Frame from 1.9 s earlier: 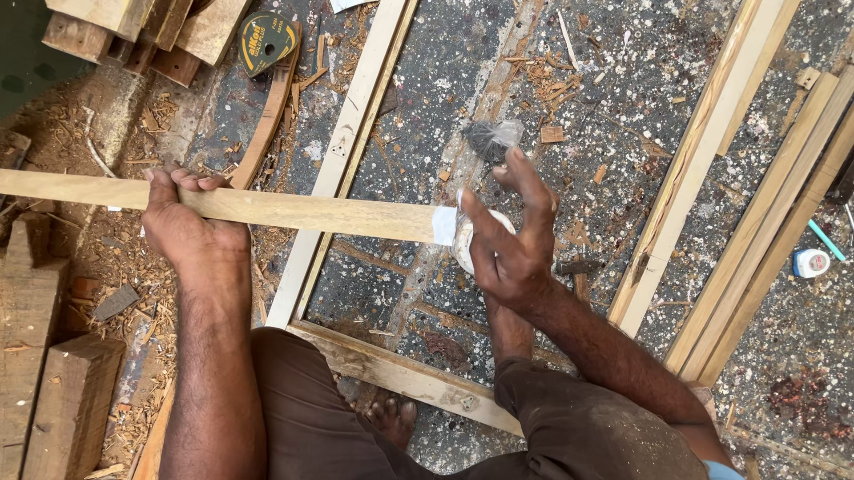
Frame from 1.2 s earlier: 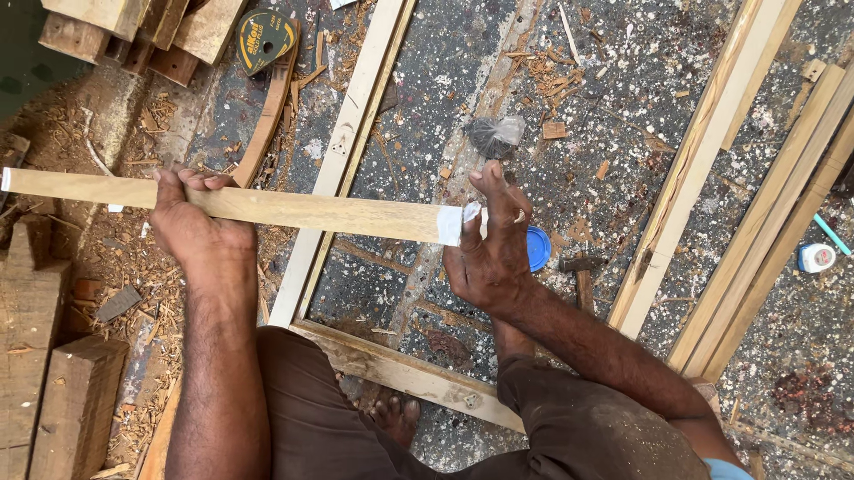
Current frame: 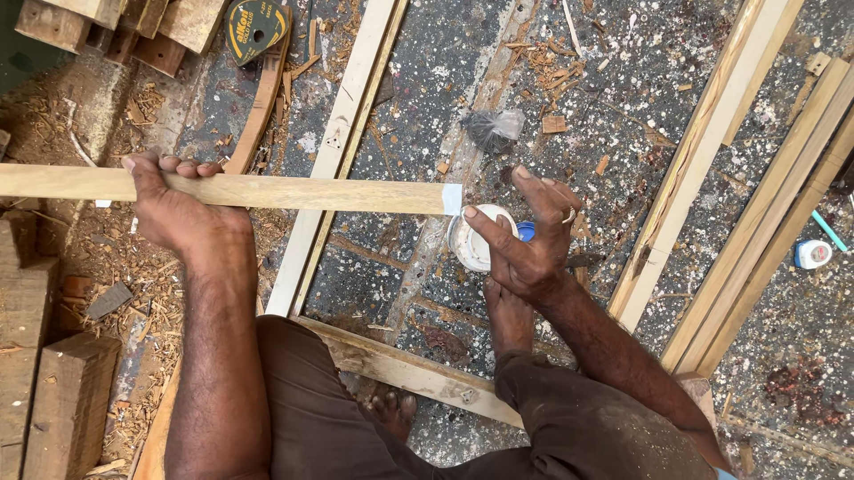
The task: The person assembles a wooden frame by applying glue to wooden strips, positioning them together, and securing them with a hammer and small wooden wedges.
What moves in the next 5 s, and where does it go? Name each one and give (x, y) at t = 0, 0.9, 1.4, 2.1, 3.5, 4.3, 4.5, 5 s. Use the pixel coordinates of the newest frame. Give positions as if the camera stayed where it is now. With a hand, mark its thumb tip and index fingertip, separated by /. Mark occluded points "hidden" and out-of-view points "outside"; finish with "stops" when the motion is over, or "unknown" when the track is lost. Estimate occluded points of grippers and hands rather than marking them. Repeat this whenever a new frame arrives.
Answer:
short wooden strip: (220, 189) (505, 165) (547, 189) (524, 191) (541, 215) (544, 216) (549, 213) (539, 214)
left hand: (127, 167)/(155, 161) (530, 182)/(547, 151) (511, 200)/(529, 150) (470, 183)/(483, 156) (390, 170)/(384, 142) (393, 165)/(395, 142) (401, 159)/(400, 140) (392, 157)/(395, 141)
right hand: (495, 218)/(470, 212) (606, 223)/(621, 200) (606, 232)/(622, 196) (588, 234)/(601, 196) (606, 265)/(626, 233) (603, 267)/(628, 235) (608, 266)/(633, 236) (678, 302)/(718, 274)

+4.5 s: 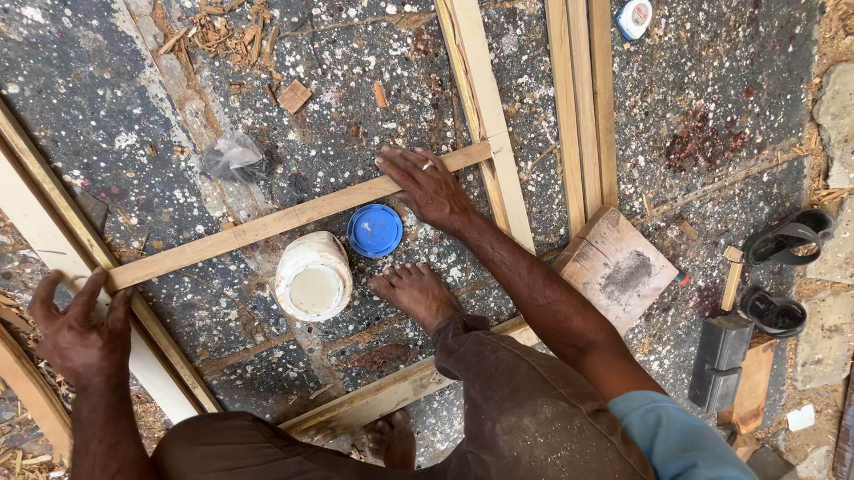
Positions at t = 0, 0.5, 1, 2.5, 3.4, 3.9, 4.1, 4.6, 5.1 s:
short wooden strip: (302, 215) (299, 216) (291, 218) (283, 217) (294, 233) (296, 233) (301, 230) (293, 233) (300, 228)
left hand: (134, 301)/(109, 288) (126, 306)/(107, 292) (111, 304)/(95, 296) (111, 298)/(94, 290) (108, 308)/(94, 298) (110, 316)/(96, 311) (113, 313)/(102, 304) (111, 329)/(53, 320) (117, 326)/(99, 310)
right hand: (396, 197)/(382, 161) (473, 163)/(474, 117) (476, 162)/(478, 119) (474, 158)/(473, 119) (508, 185)/(483, 160) (524, 169)/(501, 147) (517, 167)/(489, 144) (460, 175)/(450, 167) (448, 167)/(442, 162)

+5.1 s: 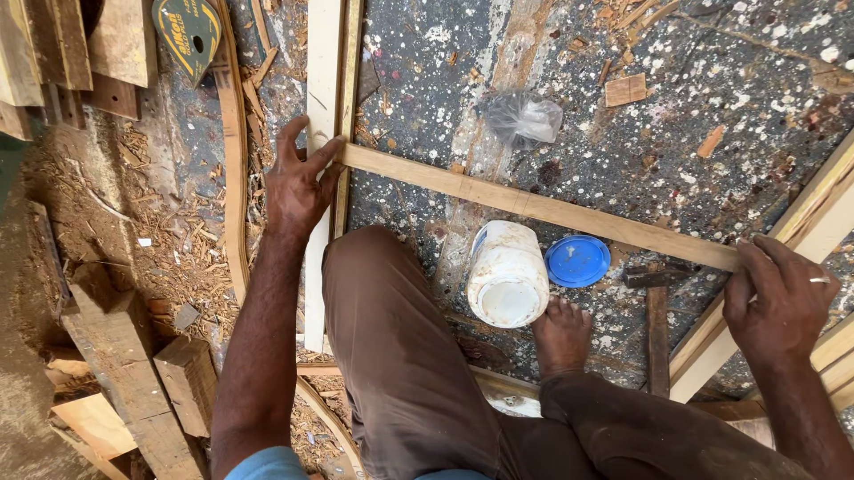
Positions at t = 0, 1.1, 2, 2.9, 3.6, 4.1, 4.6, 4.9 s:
short wooden strip: (547, 209) (541, 198) (550, 203) (545, 204) (539, 207) (542, 210) (573, 190) (573, 190)
left hand: (341, 165)/(339, 143) (344, 158)/(342, 141) (342, 151)/(335, 134) (353, 157)/(352, 136) (340, 153)/(349, 133) (342, 152)/(351, 131) (347, 156)/(341, 161) (327, 173)/(326, 183)
right hand: (746, 272)/(745, 263) (647, 234)/(639, 212) (628, 232)/(622, 209) (631, 244)/(630, 219) (802, 355)/(816, 308) (809, 346)/(824, 302) (813, 338)/(826, 353) outside

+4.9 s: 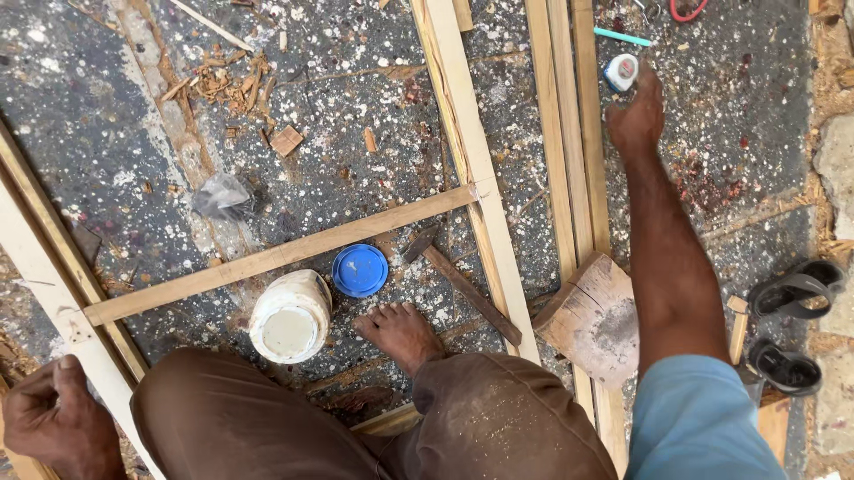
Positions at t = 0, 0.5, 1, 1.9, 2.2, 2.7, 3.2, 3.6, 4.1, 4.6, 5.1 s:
blue and white tape measure: (621, 72) (610, 115) (449, 272) (527, 337) (501, 336) (505, 334) (498, 330) (494, 330) (496, 328) (504, 329) (506, 330)
left hand: (76, 375)/(81, 385) (125, 357)/(107, 361) (455, 296)/(441, 276) (101, 37)/(81, 25) (420, 185)/(427, 193) (418, 124)/(416, 130) (447, 168)/(442, 172) (450, 169)/(444, 172) (452, 170)/(448, 173) (459, 183)/(452, 186) (461, 186)/(453, 191)
right hand: (615, 106)/(647, 63) (595, 112)/(623, 89) (457, 255)/(436, 242) (517, 336)/(514, 338) (495, 335)/(489, 342) (499, 327)/(492, 338) (486, 302)/(476, 313) (485, 299)/(474, 308) (485, 296)/(475, 304) (492, 300)/(483, 310) (494, 301)/(485, 312)

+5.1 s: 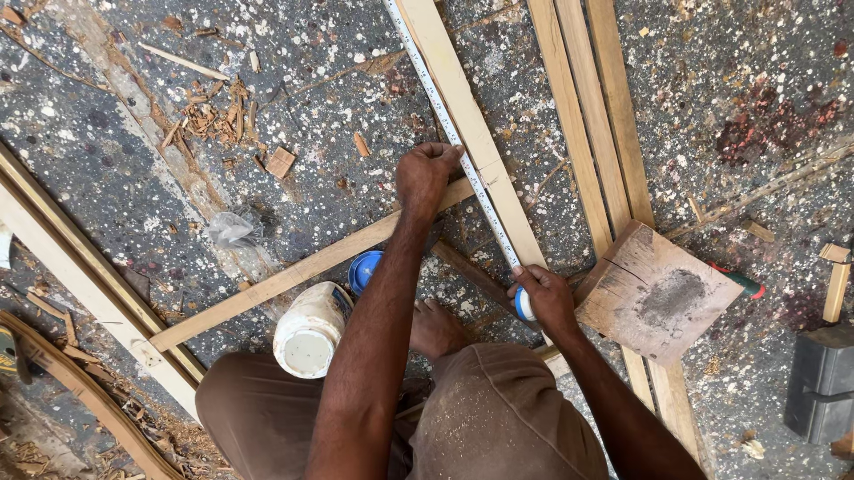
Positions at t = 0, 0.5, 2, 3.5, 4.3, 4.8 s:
blue and white tape measure: (524, 303) (523, 305) outside outside outside outside
left hand: (458, 152)/(453, 158) (460, 137)/(461, 143) outside outside outside outside
right hand: (517, 268)/(511, 280) (522, 268)/(512, 274) (99, 326)/(89, 309) (305, 248)/(298, 240) (304, 273)/(300, 264) (335, 258)/(345, 257)

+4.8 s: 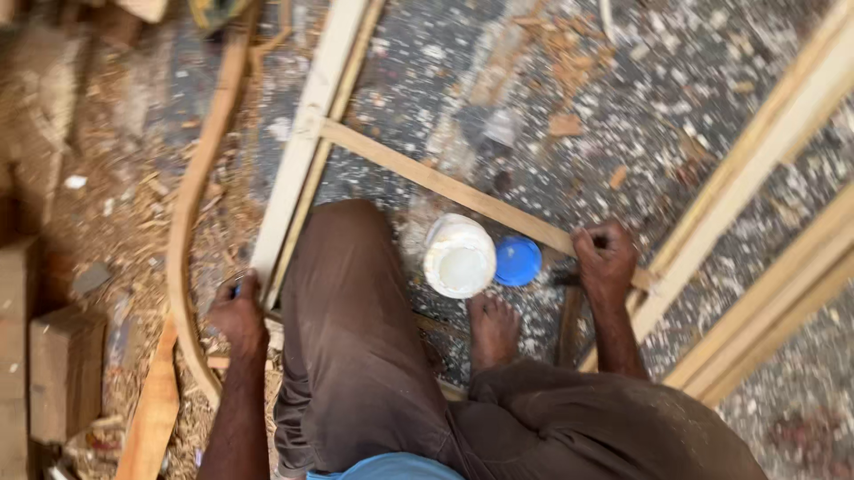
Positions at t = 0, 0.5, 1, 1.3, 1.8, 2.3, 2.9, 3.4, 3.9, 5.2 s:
blue and white tape measure: (237, 291) (306, 209) hidden hidden hidden hidden hidden (515, 52) stops
white glue jar: (459, 256) (459, 256) (459, 256) (470, 236) (491, 234) (657, 120) (771, 73) stops
small plastic bag of nails: (494, 129) (494, 129) (494, 129) (494, 129) (494, 129) (494, 129) (494, 129) (494, 129) (504, 115) (547, 166)
left hand: (251, 277)/(249, 277) (321, 195)/(313, 191) (505, 291)/(510, 206) (501, 288)/(510, 206) (519, 285)/(504, 195) (644, 179)/(649, 71) (531, 16)/(522, 22) (545, 132)/(538, 116) (532, 110)/(539, 105) (551, 163)/(547, 164)
right hand: (578, 230)/(585, 239) (625, 284)/(631, 283) (590, 319)/(625, 296) (588, 316)/(627, 293) (586, 318)/(620, 294) (584, 318)/(616, 294) (577, 318)/(611, 299) (572, 316)/(606, 297) (590, 310)/(620, 285) (595, 186)/(616, 167)

